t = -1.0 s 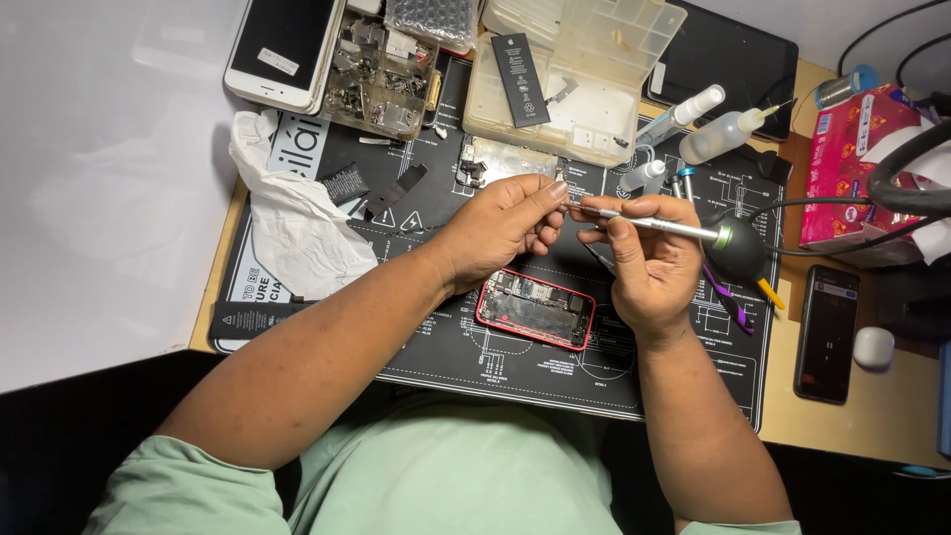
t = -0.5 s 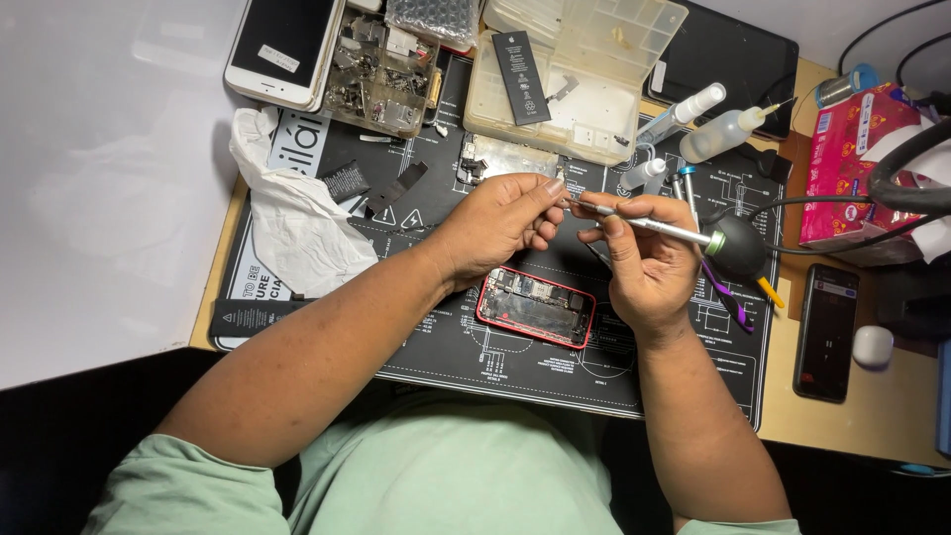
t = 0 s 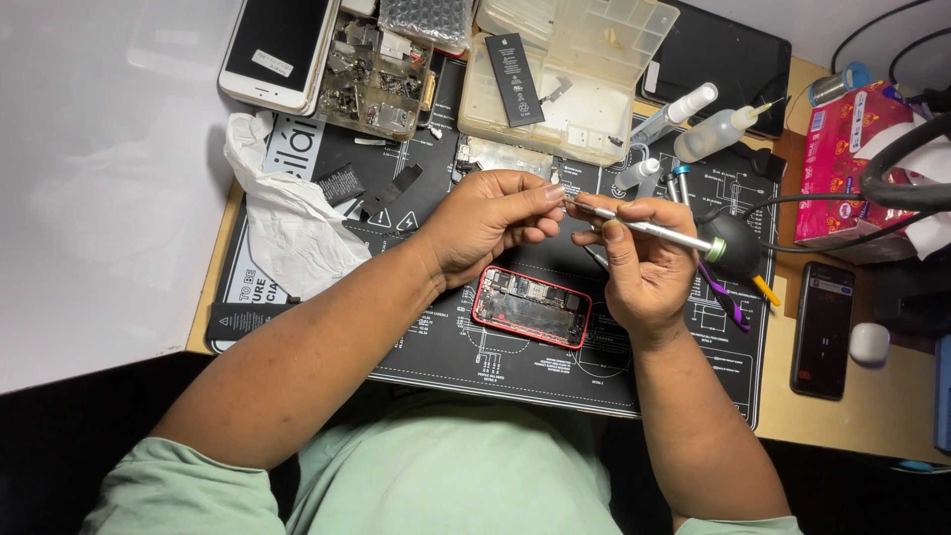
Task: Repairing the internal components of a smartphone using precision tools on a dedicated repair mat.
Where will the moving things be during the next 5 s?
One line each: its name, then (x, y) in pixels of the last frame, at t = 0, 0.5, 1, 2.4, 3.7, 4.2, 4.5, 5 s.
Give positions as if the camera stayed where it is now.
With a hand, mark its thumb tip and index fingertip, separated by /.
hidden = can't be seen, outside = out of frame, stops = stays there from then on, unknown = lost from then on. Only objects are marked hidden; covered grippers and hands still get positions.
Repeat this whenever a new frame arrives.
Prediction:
silver precision screwdriver with green cap: (654, 230) (650, 231) (649, 232) (624, 315) (596, 304) stops
tiny metal phone part: (569, 192) (566, 194) (570, 192) (527, 282) (531, 289) hidden hidden hidden
left hand: (559, 190)/(561, 201) (557, 184)/(558, 198) (559, 187)/(563, 202) (529, 301)/(536, 295) (526, 302)/(546, 268) (538, 302)/(546, 278) stops
right hand: (612, 224)/(622, 214) (609, 226)/(622, 217) (611, 225)/(626, 216) (591, 314)/(602, 306) (591, 314)/(631, 276) (590, 305)/(619, 279) (591, 308)/(622, 282) (595, 303)/(621, 269)

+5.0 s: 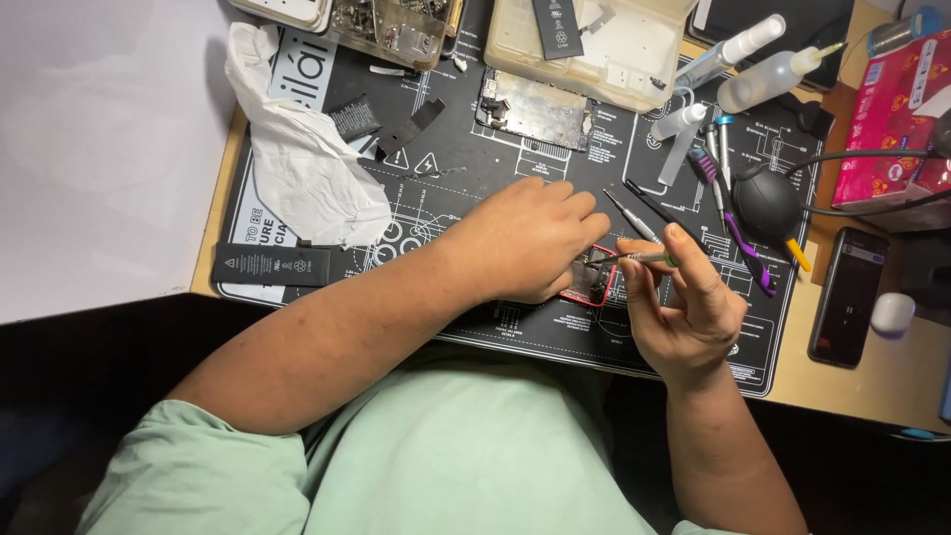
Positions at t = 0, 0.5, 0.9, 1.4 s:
silver precision screwdriver with green cap: (639, 259) (703, 234) (709, 212) (732, 211)
left hand: (563, 263)/(576, 234) (540, 244)/(546, 253) (307, 304)/(317, 242) (299, 307)/(322, 287)
right hand: (628, 261)/(664, 224) (698, 235)/(702, 220) (689, 251)/(693, 229) (610, 317)/(607, 287)

